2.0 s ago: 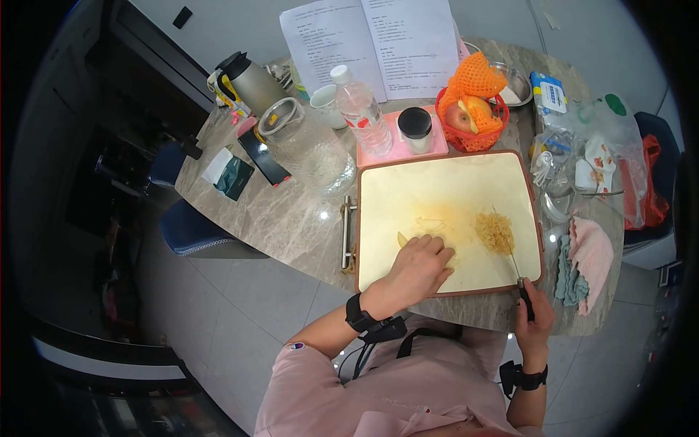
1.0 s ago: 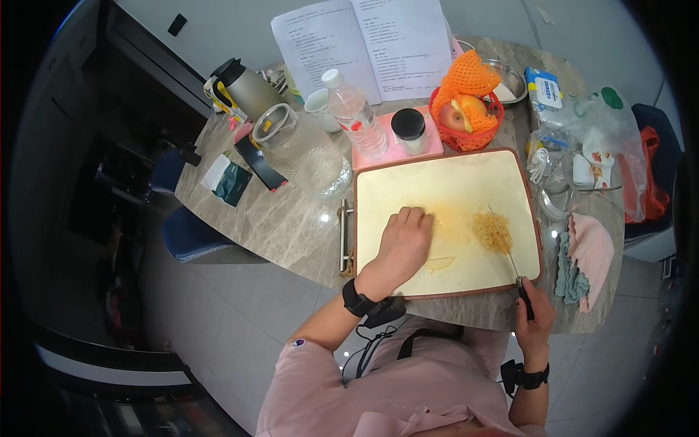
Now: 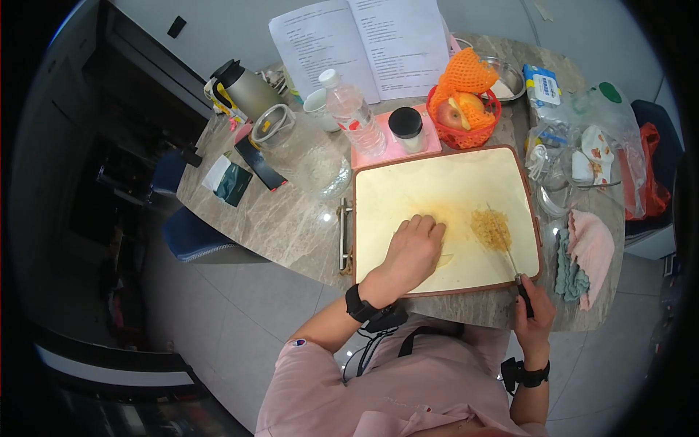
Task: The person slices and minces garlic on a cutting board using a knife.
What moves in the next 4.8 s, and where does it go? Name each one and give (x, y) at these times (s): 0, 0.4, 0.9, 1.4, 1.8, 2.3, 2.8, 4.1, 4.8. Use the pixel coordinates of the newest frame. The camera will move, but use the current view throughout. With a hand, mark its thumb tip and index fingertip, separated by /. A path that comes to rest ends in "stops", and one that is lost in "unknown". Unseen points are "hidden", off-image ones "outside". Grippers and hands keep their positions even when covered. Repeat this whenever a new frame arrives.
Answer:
black-handled kitchen knife: (512, 260) (511, 260) (511, 258) (511, 258) (511, 259) (512, 259) (512, 258) (510, 257) (493, 274)
left hand: (437, 246)/(439, 233) (438, 270)/(443, 256) (438, 269)/(440, 260) (437, 268)/(436, 263) (435, 270)/(434, 262) (435, 269)/(433, 262) (435, 267)/(432, 263) (423, 250)/(426, 238) (434, 264)/(438, 252)
right hand: (522, 298)/(524, 276) (520, 299)/(524, 277) (521, 299)/(523, 277) (521, 299)/(523, 277) (521, 299)/(523, 277) (521, 298)/(524, 276) (521, 299)/(523, 277) (520, 298)/(524, 276) (512, 311)/(513, 289)

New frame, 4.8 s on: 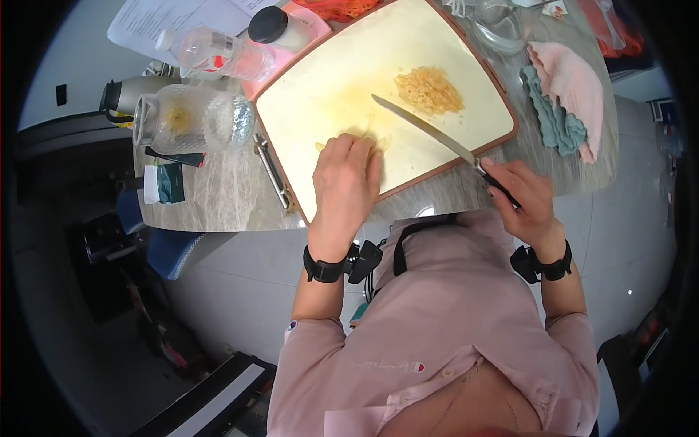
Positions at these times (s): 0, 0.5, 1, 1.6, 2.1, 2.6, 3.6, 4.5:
black-handled kitchen knife: (453, 146) (450, 160) (443, 170) (448, 175) stops
stack of thin pale garlic slices: (383, 145) (398, 144) stops
left hand: (374, 160)/(371, 144) (396, 161)/(393, 148) (399, 157)/(397, 145) stops
right hand: (497, 186)/(487, 159) (489, 199)/(473, 165) (490, 215)/(468, 184) (496, 232)/(472, 190) (494, 234)/(472, 191) (496, 234)/(474, 191) (493, 229)/(472, 188) (497, 224)/(476, 187)

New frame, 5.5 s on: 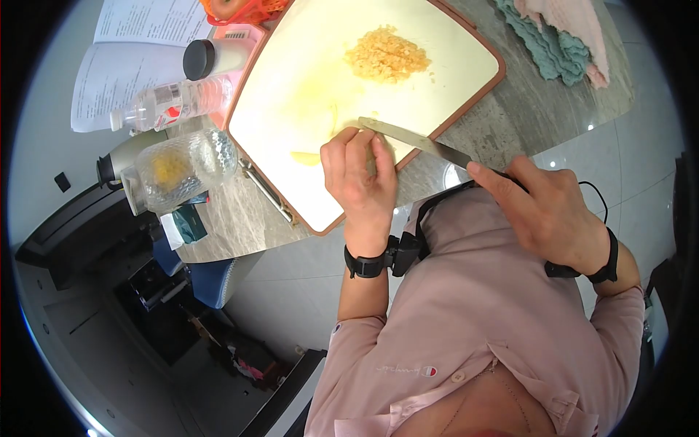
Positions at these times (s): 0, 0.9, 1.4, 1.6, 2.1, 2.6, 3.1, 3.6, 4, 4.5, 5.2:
black-handled kitchen knife: (442, 152) (433, 147) (425, 144) (422, 143) (421, 144) (427, 148) (427, 150) (427, 148) (429, 146) (423, 146) (423, 156)
stack of thin pale garlic slices: (368, 128) (368, 129) (358, 127) (353, 129) (347, 130) (344, 130) (342, 131) (343, 131) (341, 132) (333, 139) (341, 137)
left hand: (375, 138)/(371, 131) (376, 138)/(370, 131) (374, 139)/(370, 135) (375, 140)/(371, 135) (375, 139)/(369, 137) (374, 142)/(368, 136) (375, 143)/(368, 137) (376, 143)/(369, 138) (375, 144)/(366, 139) (370, 148)/(357, 138) (376, 149)/(366, 146)
right hand: (512, 196)/(476, 164) (500, 190)/(464, 157) (499, 193)/(466, 162) (496, 187)/(466, 161) (492, 189)/(464, 162) (499, 191)/(466, 164) (499, 194)/(470, 168) (500, 193)/(470, 166) (504, 191)/(469, 165) (491, 186)/(458, 163) (492, 200)/(458, 177)

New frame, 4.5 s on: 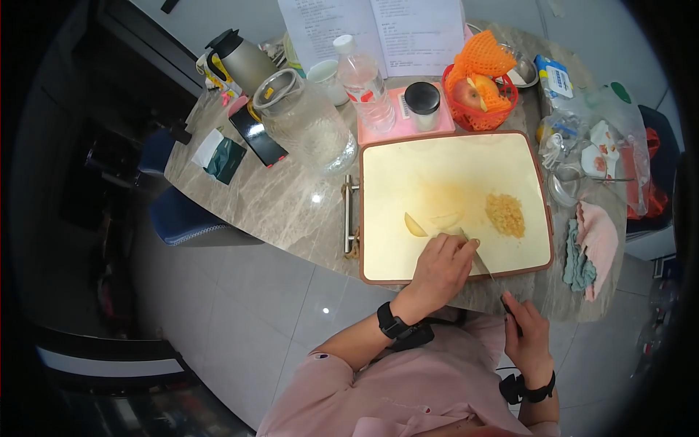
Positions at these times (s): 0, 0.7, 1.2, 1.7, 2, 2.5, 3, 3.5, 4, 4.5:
left hand: (467, 255)/(473, 245) (467, 258)/(468, 252) stops

